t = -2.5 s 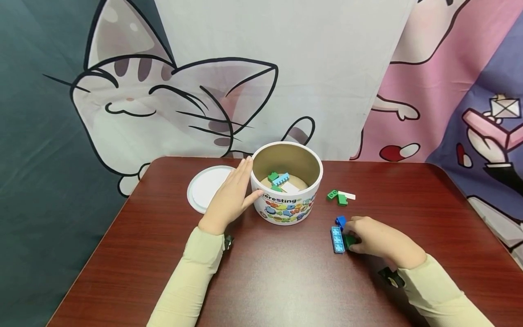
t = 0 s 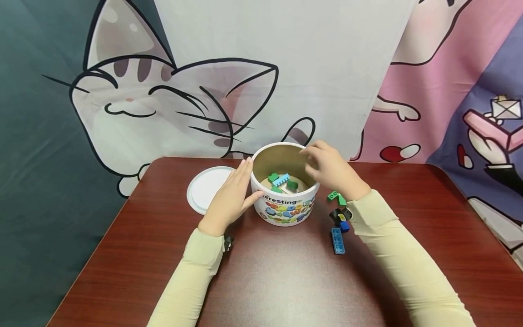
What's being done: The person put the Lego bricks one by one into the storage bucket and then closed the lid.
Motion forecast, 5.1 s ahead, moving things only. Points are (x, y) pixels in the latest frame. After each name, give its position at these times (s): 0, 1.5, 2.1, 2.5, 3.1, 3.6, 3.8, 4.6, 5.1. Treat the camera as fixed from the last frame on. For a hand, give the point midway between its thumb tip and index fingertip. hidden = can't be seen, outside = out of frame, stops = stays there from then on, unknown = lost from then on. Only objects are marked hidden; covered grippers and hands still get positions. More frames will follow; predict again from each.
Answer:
long light blue Lego brick: (337, 241) (337, 241) (337, 241) (337, 241) (331, 237) (323, 223) (321, 217) (307, 181) (291, 168)
right hand: (304, 160) (333, 229) (335, 243) (334, 245) (331, 238) (323, 225) (322, 220) (309, 184) (290, 168)

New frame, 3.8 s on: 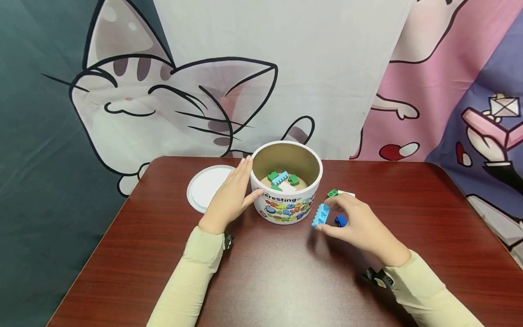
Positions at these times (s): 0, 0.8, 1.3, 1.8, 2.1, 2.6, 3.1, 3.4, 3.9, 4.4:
long light blue Lego brick: (320, 215) (307, 179) (290, 166) (272, 181) hidden hidden hidden hidden hidden hidden
right hand: (321, 218) (309, 182) (290, 167) (277, 166) (284, 163) (310, 179) (332, 198) (337, 210) (340, 224) (340, 225)

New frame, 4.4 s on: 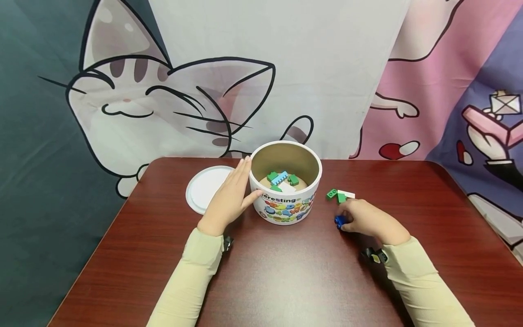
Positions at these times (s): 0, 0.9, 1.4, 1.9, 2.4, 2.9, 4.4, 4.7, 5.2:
dark blue Lego brick: (340, 221) (332, 204) (328, 194) (315, 176) (297, 165) hidden (302, 188) stops
right hand: (340, 225) (332, 209) (329, 200) (315, 180) (296, 167) (301, 163) (348, 191) (348, 195) (349, 196)

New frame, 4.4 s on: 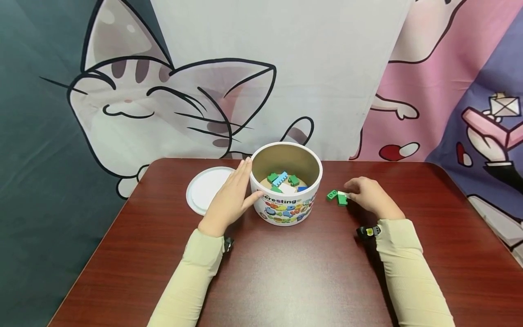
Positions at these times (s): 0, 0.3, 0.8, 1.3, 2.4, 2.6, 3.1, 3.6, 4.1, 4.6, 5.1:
white Lego brick: (344, 194) (345, 194) (344, 193) (344, 187) (335, 164) (323, 165) (289, 164) hidden hidden hidden hidden
right hand: (348, 192) (348, 196) (349, 197) (350, 191) (340, 168) (327, 168) (295, 168) (280, 166) (310, 164) (331, 178) (339, 191)

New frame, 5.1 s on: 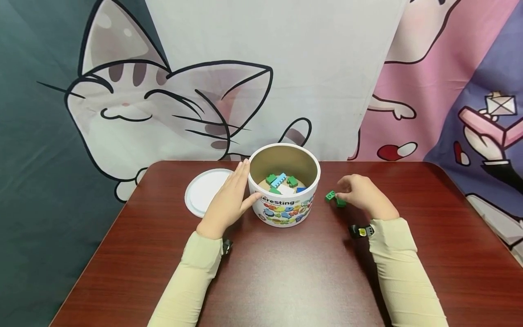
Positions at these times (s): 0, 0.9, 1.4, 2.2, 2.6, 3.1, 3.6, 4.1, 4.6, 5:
green sloped Lego brick: (341, 202) (339, 200) (340, 198) (336, 176) (331, 166) (312, 166) (292, 165) hidden hidden hidden
right hand: (338, 192) (342, 203) (343, 201) (339, 180) (334, 168) (316, 168) (293, 167) (288, 166) (310, 162) (331, 160)

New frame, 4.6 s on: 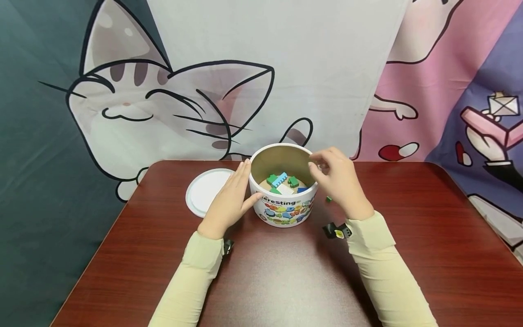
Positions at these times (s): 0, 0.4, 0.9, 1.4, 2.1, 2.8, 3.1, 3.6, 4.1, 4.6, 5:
small narrow green Lego brick: (329, 198) (329, 198) (329, 198) (332, 195) (331, 195) (331, 181) (333, 170) (331, 158) (302, 160) (278, 164) hidden
right hand: (312, 162) (333, 160) (334, 181) (331, 196) (332, 198) (331, 182) (332, 172) (330, 160) (300, 160) (275, 163) (279, 162)

